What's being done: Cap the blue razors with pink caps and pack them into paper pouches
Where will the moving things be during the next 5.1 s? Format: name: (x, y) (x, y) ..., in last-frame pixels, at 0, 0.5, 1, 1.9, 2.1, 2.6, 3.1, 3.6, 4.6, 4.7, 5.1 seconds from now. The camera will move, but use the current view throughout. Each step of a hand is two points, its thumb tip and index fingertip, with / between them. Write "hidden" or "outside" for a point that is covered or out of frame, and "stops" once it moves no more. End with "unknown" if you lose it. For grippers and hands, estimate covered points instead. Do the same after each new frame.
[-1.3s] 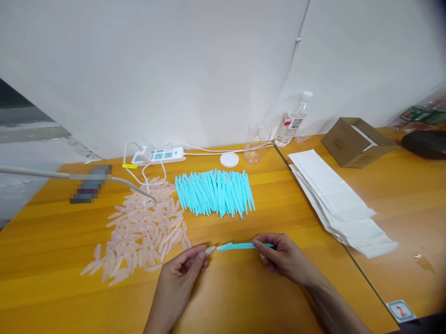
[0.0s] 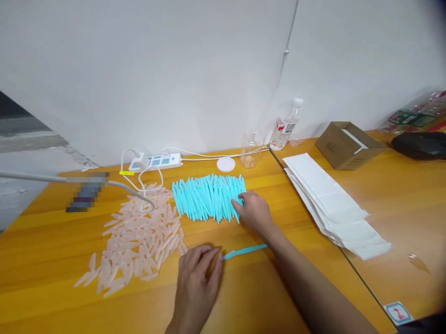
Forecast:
blue razor: (238, 198) (240, 194) (242, 241) (241, 246) (241, 247) (245, 245) (248, 252) stops
blue razor: hidden hidden hidden hidden hidden hidden hidden (239, 195) (240, 240) (241, 238) (244, 244)
pink cap: hidden hidden hidden (206, 252) (211, 253) (229, 249) hidden hidden hidden hidden hidden
left hand: (219, 260)/(222, 251) (176, 255)/(180, 246) (180, 259)/(183, 253) (202, 264)/(208, 255) (208, 266)/(214, 255) (224, 256)/(231, 248) (235, 263)/(242, 259) (186, 247)/(188, 240) (216, 248)/(217, 243) (221, 247)/(224, 242) (233, 256)/(237, 242)
right hand: (235, 200)/(239, 199) (241, 200)/(242, 205) (246, 245)/(244, 245) (245, 247)/(243, 248) (244, 247)/(243, 249) (250, 241)/(248, 241) (243, 207)/(244, 204) (242, 200)/(242, 205) (244, 236)/(244, 244) (242, 236)/(244, 244) (250, 231)/(253, 240)

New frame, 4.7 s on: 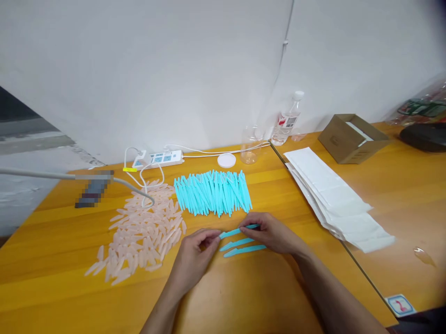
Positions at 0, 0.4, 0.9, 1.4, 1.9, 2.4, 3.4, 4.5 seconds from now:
blue razor: (238, 231) (243, 237) (244, 242) stops
blue razor: hidden hidden (236, 194) (242, 219) (239, 230) (239, 228) (245, 240) (245, 240)
blue razor: hidden hidden hidden hidden hidden hidden (241, 189) (239, 225)
pink cap: hidden hidden hidden hidden (209, 235) (223, 230) hidden hidden
left hand: (220, 240)/(224, 235) (232, 249)/(236, 235) (184, 240)/(187, 232) (185, 230)/(190, 226) (207, 237)/(210, 237) (221, 233)/(226, 232) (182, 235)/(182, 234) (207, 237)/(211, 237)
right hand: (241, 229)/(243, 237) (249, 225)/(252, 233) (239, 197)/(240, 199) (251, 222)/(249, 228) (248, 232)/(244, 238) (242, 225)/(241, 229) (244, 194)/(242, 198) (248, 221)/(246, 230)

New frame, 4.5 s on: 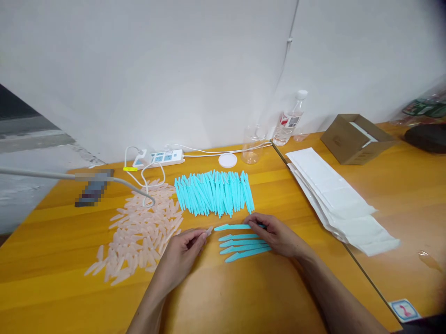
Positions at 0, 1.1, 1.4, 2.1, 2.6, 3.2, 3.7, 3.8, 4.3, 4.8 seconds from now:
blue razor: (240, 226) (246, 242) stops
blue razor: hidden (249, 195) (249, 195) (246, 216) (240, 225) (239, 227) (238, 228) (238, 228) (240, 229) (243, 231)
pink cap: hidden hidden hidden hidden (204, 231) (206, 237) (206, 228) (208, 232) (221, 230) (227, 233)
left hand: (207, 237)/(212, 237) (217, 241)/(223, 229) (183, 227)/(183, 221) (186, 235)/(188, 233) (202, 228)/(202, 222) (205, 232)/(208, 233) (204, 234)/(206, 235) (206, 237)/(208, 241) (219, 232)/(222, 236) (221, 233)/(226, 231)
right hand: (249, 223)/(247, 231) (254, 215)/(255, 220) (247, 198)/(252, 198) (250, 217)/(250, 226) (246, 227)/(242, 232) (246, 228)/(242, 233) (246, 228)/(242, 233) (247, 229)/(242, 234) (246, 229)/(244, 239) (250, 229)/(251, 236)

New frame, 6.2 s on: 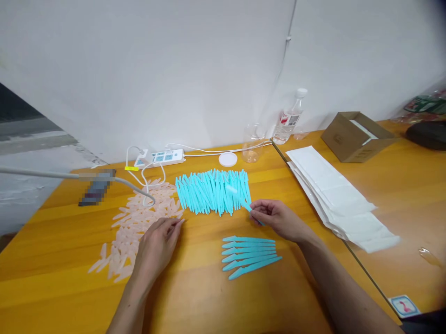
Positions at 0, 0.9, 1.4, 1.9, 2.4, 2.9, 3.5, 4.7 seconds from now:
blue razor: (245, 204) (227, 223) (229, 224) (232, 224) (241, 233) stops
blue razor: hidden hidden hidden hidden hidden (247, 190) (253, 197) (241, 223)
pink cap: hidden (207, 229) (208, 230) (224, 229) (228, 237) hidden hidden hidden
pink cap: hidden hidden hidden hidden hidden hidden (178, 215) (198, 227)
left hand: (182, 224)/(182, 224) (203, 233)/(209, 231) (204, 233)/(209, 236) (220, 230)/(226, 229) (221, 239)/(228, 235) (179, 230)/(181, 225) (176, 222)/(177, 220) (194, 232)/(197, 233)
right hand: (250, 212)/(250, 214) (244, 225)/(239, 230) (245, 225)/(241, 230) (246, 224)/(241, 230) (252, 227)/(254, 236) (249, 194)/(252, 200) (258, 206)/(260, 205) (247, 226)/(247, 226)

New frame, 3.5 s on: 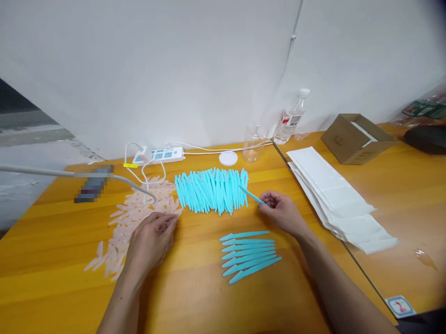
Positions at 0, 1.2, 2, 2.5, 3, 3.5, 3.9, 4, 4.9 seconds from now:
blue razor: (254, 197) (242, 223) (241, 225) (243, 230) stops
blue razor: hidden hidden hidden hidden hidden (245, 187) (246, 188) (246, 188) (263, 194)
pink cap: (178, 213) (198, 226) (214, 230) (227, 232) hidden hidden hidden hidden hidden
left hand: (175, 220)/(176, 219) (194, 231)/(196, 232) (208, 236)/(212, 234) (221, 236)/(226, 234) (226, 243)/(232, 235) (228, 256)/(231, 235) (227, 255)/(231, 236) (227, 254)/(231, 236) (165, 232)/(166, 228)
right hand: (259, 205)/(261, 204) (247, 225)/(248, 226) (246, 228)/(247, 227) (245, 232)/(245, 232) (252, 211)/(251, 211) (247, 193)/(250, 193) (245, 192)/(248, 194) (246, 193)/(248, 195) (269, 201)/(268, 207)

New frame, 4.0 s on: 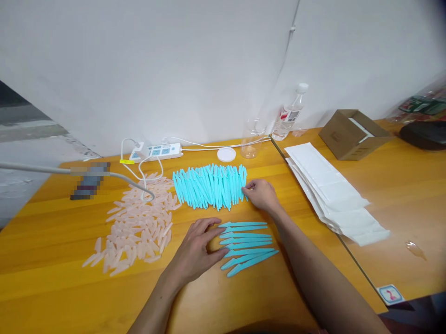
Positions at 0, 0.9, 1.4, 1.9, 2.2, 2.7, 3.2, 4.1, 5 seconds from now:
blue razor: (244, 184) (260, 190) (236, 215) (232, 220) (230, 223) (235, 225) (242, 220) (245, 224) (245, 224)
pink cap: hidden hidden hidden hidden (186, 225) (214, 229) (225, 221) hidden hidden
white paper pouch: (326, 176) (326, 176) (326, 176) (326, 176) (326, 176) (326, 176) (326, 176) (325, 189) (299, 204)
left hand: (225, 248)/(229, 230) (163, 228)/(164, 224) (171, 225)/(175, 223) unknown
right hand: (244, 188)/(246, 190) (266, 196)/(265, 202) (245, 218)/(247, 223) (244, 220)/(249, 225) (242, 223)/(247, 227) (244, 224)/(247, 229) (251, 220)/(248, 224) (337, 189)/(337, 183) (291, 235)/(290, 242)

